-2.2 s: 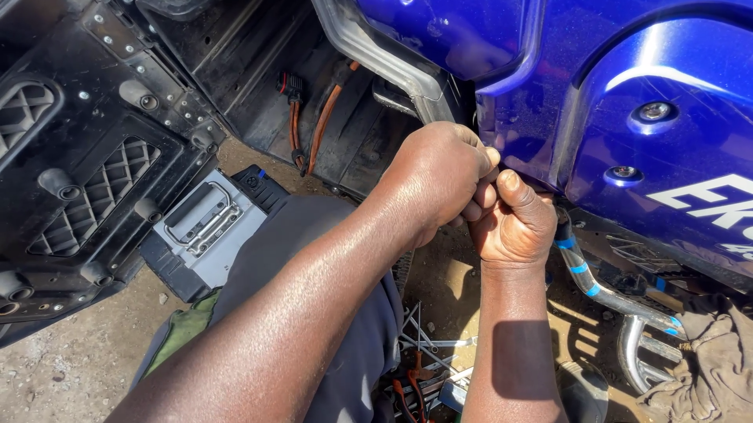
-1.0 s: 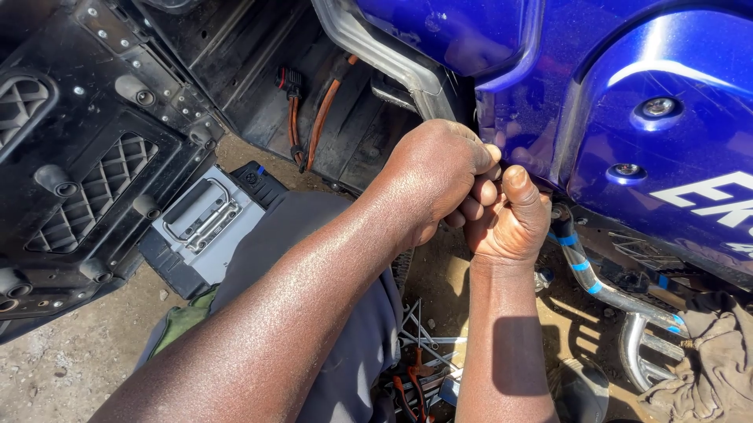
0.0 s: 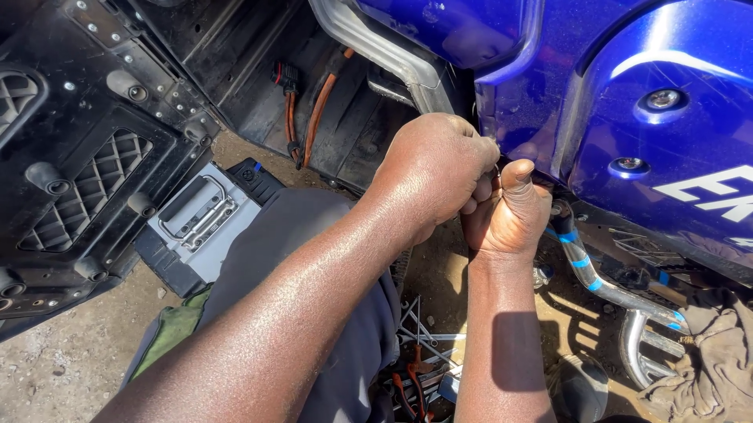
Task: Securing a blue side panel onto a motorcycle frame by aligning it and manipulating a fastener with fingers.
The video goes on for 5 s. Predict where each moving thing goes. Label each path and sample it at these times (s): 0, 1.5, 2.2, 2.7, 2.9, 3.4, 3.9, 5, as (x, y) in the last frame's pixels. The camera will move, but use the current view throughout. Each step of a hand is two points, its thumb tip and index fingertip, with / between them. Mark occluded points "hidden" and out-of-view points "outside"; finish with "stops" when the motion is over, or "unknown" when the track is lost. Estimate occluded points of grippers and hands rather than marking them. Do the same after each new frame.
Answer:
small metal hex key: (498, 168) (498, 172) (490, 146) (490, 146) (488, 148) (489, 145) (490, 146) (495, 169)
left hand: (484, 161)/(489, 183) (486, 169)/(485, 191) (482, 160)/(475, 177) (481, 167)/(477, 186) (479, 166)/(472, 180) (480, 166)/(478, 186) (482, 163)/(484, 187) (488, 158)/(487, 179)

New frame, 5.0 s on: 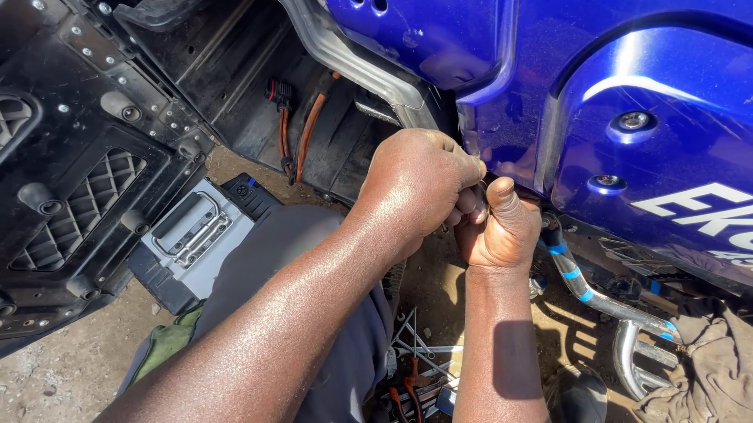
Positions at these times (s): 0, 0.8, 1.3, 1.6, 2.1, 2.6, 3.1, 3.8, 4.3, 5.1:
small metal hex key: (482, 183) (473, 160) (473, 160) (472, 160) (471, 159) (483, 186) hidden hidden hidden (474, 154)
left hand: (475, 172)/(475, 193) (463, 173)/(460, 182) (467, 173)/(466, 182) (473, 176)/(477, 198) (458, 167)/(454, 172) (463, 168)/(463, 190) (467, 174)/(473, 190) (473, 169)/(464, 200) (469, 172)/(468, 200) (470, 172)/(466, 194)
right hand: (508, 174)/(483, 195) (507, 175)/(497, 193) (503, 181)/(496, 191) (507, 177)/(492, 184) (505, 178)/(498, 173) (503, 187)/(499, 173) (494, 190)/(494, 177) (497, 177)/(494, 172) (494, 176)/(488, 178) (490, 177)/(491, 172)

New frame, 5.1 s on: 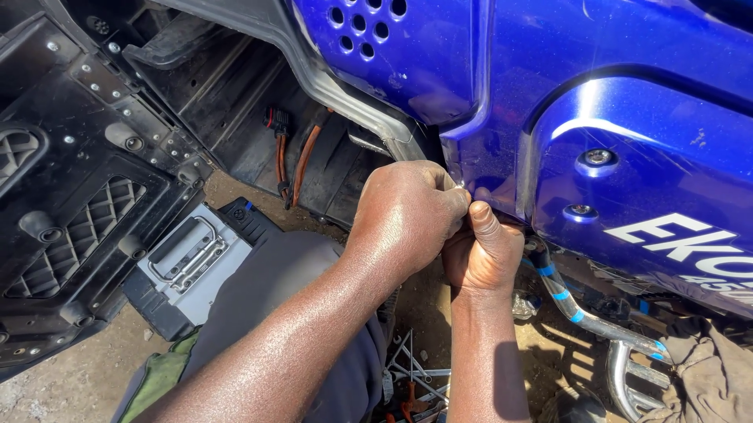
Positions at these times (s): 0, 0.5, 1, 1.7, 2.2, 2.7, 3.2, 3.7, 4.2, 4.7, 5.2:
small metal hex key: (460, 186) (460, 188) (460, 188) hidden hidden (476, 219) (479, 225) (479, 225) (479, 223) (478, 218) (476, 215)
left hand: (456, 203)/(453, 223) (456, 206)/(449, 221) (457, 205)/(451, 222) (458, 194)/(463, 215) (463, 195)/(466, 219) stops
right hand: (478, 205)/(479, 200) (478, 204)/(482, 195) (495, 209)/(491, 191) (499, 215)/(482, 207) (503, 224)/(489, 219) (486, 247)/(491, 235) (496, 251)/(489, 243) (488, 254)/(493, 234) (485, 249)/(485, 238) (491, 239)/(498, 228) (502, 231)/(504, 237)

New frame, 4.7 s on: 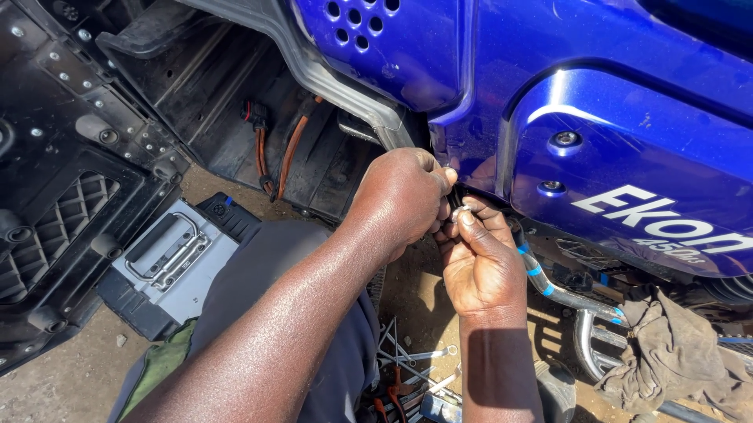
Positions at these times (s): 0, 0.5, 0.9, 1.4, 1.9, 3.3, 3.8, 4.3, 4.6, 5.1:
right hand: (466, 217)/(471, 206) (475, 209)/(477, 214) (471, 207)/(473, 213) (472, 215)/(471, 207) (469, 200)/(474, 215) (459, 194)/(459, 209) (464, 199)/(467, 217) (460, 195)/(465, 215) (459, 212)/(458, 214) (475, 213)/(472, 215)

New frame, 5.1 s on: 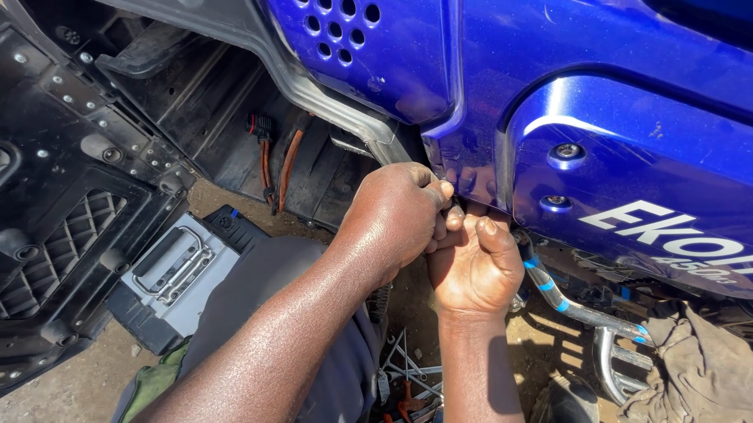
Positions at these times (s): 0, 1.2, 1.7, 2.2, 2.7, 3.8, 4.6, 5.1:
right hand: (487, 227)/(483, 230) (465, 209)/(463, 204) (465, 213)/(458, 187) (466, 212)/(457, 186) (461, 212)/(454, 197) (456, 211)/(442, 198) (460, 208)/(448, 202) (465, 216)/(453, 198)

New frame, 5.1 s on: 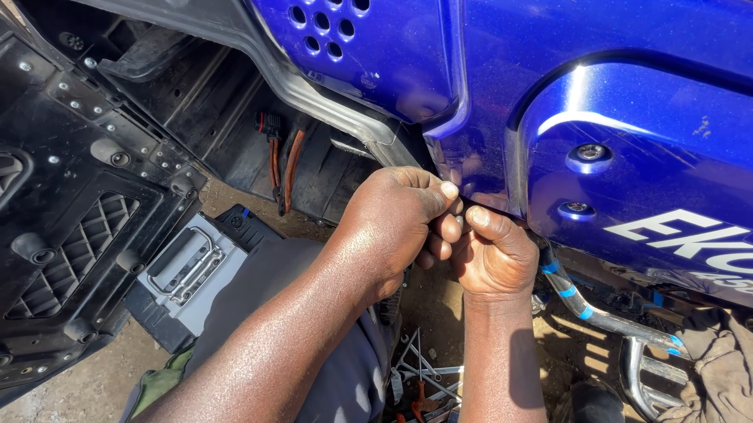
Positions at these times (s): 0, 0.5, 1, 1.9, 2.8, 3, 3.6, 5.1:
small metal hex key: hidden hidden (450, 188) hidden (453, 190) (452, 189) (450, 189) (460, 207)
left hand: (443, 188)/(455, 212) (443, 194)/(450, 212) (449, 201)/(444, 217) (448, 197)/(449, 217) (445, 201)/(438, 210) (445, 195)/(443, 215) (449, 202)/(440, 210) (443, 191)/(451, 219)
right hand: (476, 223)/(463, 203) (478, 215)/(465, 215) (476, 217)/(473, 193) (473, 213)/(478, 196) (485, 191)/(484, 178) (488, 191)/(480, 180) (489, 195)/(477, 198) (491, 203)/(477, 204)

